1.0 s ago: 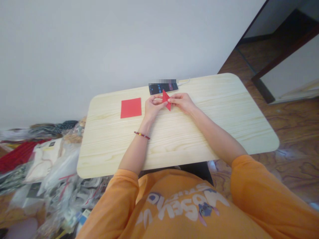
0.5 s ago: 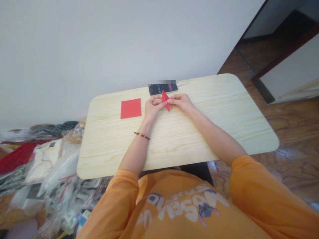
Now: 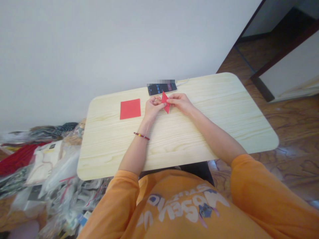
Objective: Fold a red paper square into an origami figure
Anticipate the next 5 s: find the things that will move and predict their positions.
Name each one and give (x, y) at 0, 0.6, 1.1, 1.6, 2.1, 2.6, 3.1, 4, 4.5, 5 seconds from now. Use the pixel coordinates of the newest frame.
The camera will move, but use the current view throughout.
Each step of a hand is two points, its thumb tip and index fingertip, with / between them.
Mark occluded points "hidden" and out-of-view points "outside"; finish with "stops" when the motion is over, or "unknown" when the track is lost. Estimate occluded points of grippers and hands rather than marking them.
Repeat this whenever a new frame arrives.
left hand: (168, 104)/(161, 101) (169, 104)/(161, 101) (168, 104)/(161, 101) (168, 104)/(161, 101) (167, 103)/(160, 101) (165, 100)/(156, 100) (163, 100)/(154, 101) (166, 100)/(160, 96) (163, 101)/(159, 97) (160, 99)/(160, 94)
right hand: (166, 101)/(168, 101) (165, 100)/(167, 101) (166, 97)/(168, 100) (167, 94)/(167, 99) (166, 95)/(167, 101) (162, 101)/(165, 103) unknown

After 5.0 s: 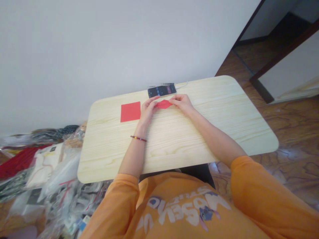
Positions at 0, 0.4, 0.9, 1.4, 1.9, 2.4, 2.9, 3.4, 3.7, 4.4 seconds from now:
left hand: (161, 102)/(160, 97) (165, 104)/(160, 99) (166, 102)/(160, 99) (166, 102)/(158, 99) (166, 102)/(158, 98) (166, 102)/(162, 101) (167, 103)/(166, 101) stops
right hand: (167, 101)/(170, 102) (167, 101)/(168, 102) (165, 102)/(165, 101) (165, 102)/(164, 100) (165, 101)/(164, 101) (165, 101)/(165, 100) (166, 102)/(167, 99) (167, 101)/(170, 96) (167, 102)/(170, 97) (167, 101)/(168, 100)

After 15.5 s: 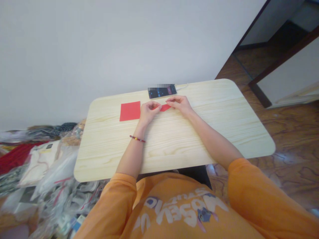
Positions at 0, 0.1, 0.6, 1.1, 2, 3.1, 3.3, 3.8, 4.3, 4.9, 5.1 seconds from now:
left hand: (162, 106)/(161, 107) (164, 107)/(162, 108) (162, 107)/(160, 108) (165, 105)/(164, 105) stops

